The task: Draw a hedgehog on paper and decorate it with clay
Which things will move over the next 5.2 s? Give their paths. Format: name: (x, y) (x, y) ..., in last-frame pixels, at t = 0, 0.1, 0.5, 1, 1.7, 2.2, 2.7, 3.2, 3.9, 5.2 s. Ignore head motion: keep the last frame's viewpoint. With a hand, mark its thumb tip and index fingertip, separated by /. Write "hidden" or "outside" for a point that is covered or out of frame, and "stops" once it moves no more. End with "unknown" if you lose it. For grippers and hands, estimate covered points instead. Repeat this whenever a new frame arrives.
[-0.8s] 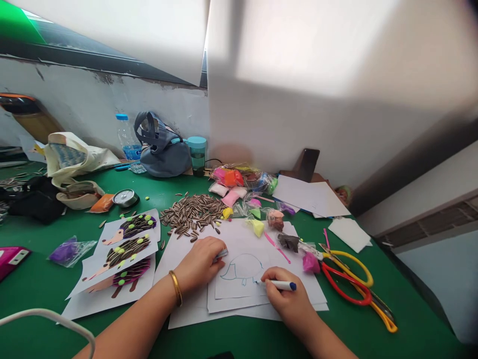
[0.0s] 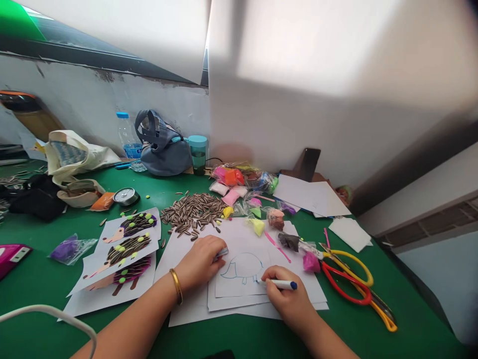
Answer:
white and blue marker: (278, 283) (281, 282) (266, 276) (253, 273) (252, 274) (252, 274) (259, 277) (261, 275) (257, 265) (248, 275)
right hand: (269, 280)/(264, 284) (270, 278)/(265, 280) (261, 274)/(253, 266) (250, 272)/(244, 271) (249, 273)/(243, 273) (248, 273)/(243, 273) (254, 272)/(253, 278) (255, 270)/(254, 275) (252, 266)/(247, 258) (248, 275)/(246, 279)

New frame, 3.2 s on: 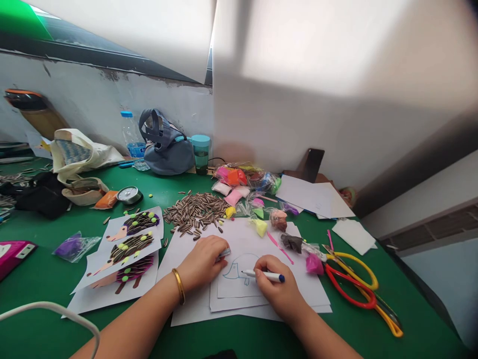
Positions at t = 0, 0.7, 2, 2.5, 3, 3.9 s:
white and blue marker: (264, 275) (260, 265) (251, 276) (266, 256) (253, 270) (259, 262)
right hand: (258, 271)/(257, 276) (256, 266)/(250, 259) (251, 275)/(249, 279) (261, 255)/(256, 247) (249, 270)/(242, 274) (254, 258)/(247, 258)

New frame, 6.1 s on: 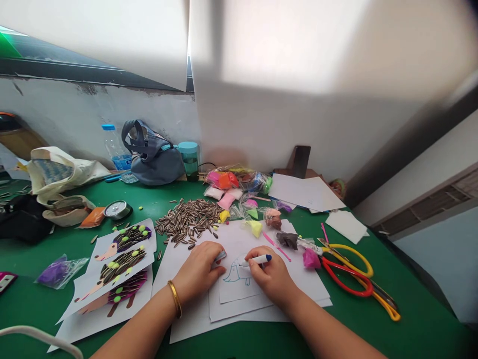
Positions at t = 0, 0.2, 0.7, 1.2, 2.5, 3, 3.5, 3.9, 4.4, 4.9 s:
right hand: (252, 261)/(247, 263) (251, 263)/(245, 265) (252, 266)/(246, 269) (254, 268)/(249, 273) (252, 261)/(246, 261) (254, 262)/(248, 263) (255, 263)/(250, 266) (255, 266)/(248, 268) (255, 267)/(249, 269) (256, 269)/(251, 273)

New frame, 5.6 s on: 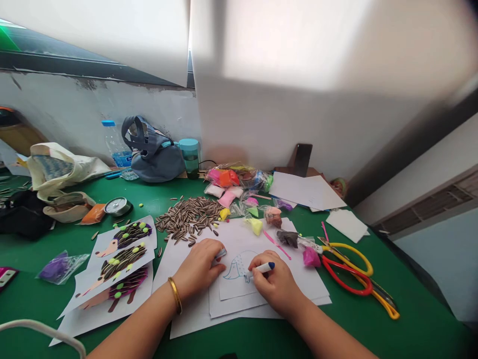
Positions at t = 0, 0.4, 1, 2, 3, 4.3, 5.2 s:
white and blue marker: (261, 269) (260, 259) (261, 260) (264, 262) (266, 264) (266, 261) (265, 259)
right hand: (258, 269)/(253, 272) (256, 259)/(250, 257) (256, 259)/(251, 258) (259, 261)/(254, 264) (262, 265)/(257, 269) (261, 261)/(256, 264) (261, 259)/(255, 259)

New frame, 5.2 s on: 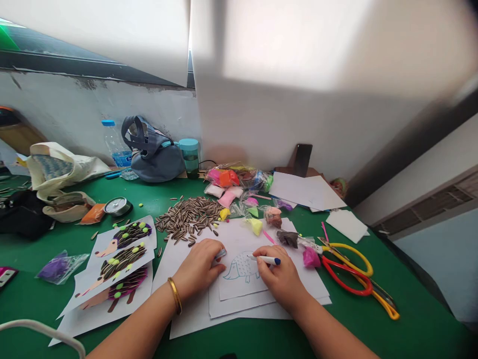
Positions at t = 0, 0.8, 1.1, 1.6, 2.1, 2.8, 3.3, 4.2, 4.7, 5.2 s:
right hand: (260, 258)/(255, 259) (259, 258)/(252, 257) (260, 256)/(254, 255) (261, 256)/(256, 257) (262, 258)/(257, 261) (265, 262)/(260, 266) (267, 261)/(262, 267) (267, 260)/(262, 264) (266, 258)/(261, 262) (265, 255)/(260, 257)

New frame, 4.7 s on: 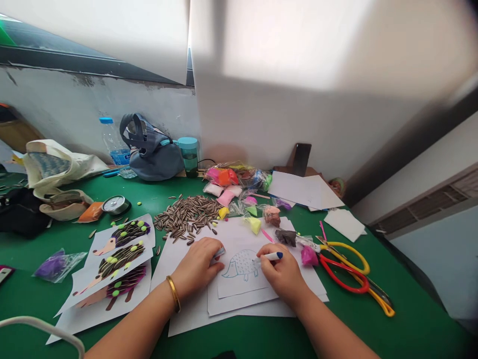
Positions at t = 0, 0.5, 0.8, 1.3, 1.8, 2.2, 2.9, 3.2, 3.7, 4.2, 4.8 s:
white and blue marker: (269, 256) (269, 254) (267, 254) (270, 252) (272, 255) (272, 255) (275, 253) (274, 254) (275, 252) (279, 250) (260, 262)
translucent blue marker cap: (220, 252) (220, 252) (220, 252) (220, 252) (220, 253) (220, 253) (220, 253) (220, 252) (220, 252) (220, 252) (235, 262)
left hand: (221, 264)/(224, 255) (221, 264)/(223, 256) (221, 264)/(224, 256) (220, 264)/(223, 256) (221, 265)/(223, 256) (221, 264)/(223, 255) (220, 264)/(224, 256) (220, 264)/(224, 255) (220, 264)/(224, 255) (221, 263)/(224, 255) (234, 267)/(231, 267)
right hand: (265, 256)/(259, 260) (264, 253)/(258, 255) (263, 253)/(257, 255) (266, 252)/(261, 255) (268, 254)/(263, 258) (268, 256)/(263, 261) (270, 253)/(266, 257) (270, 252)/(265, 257) (270, 251)/(265, 255) (271, 248)/(266, 249) (266, 254)/(259, 263)

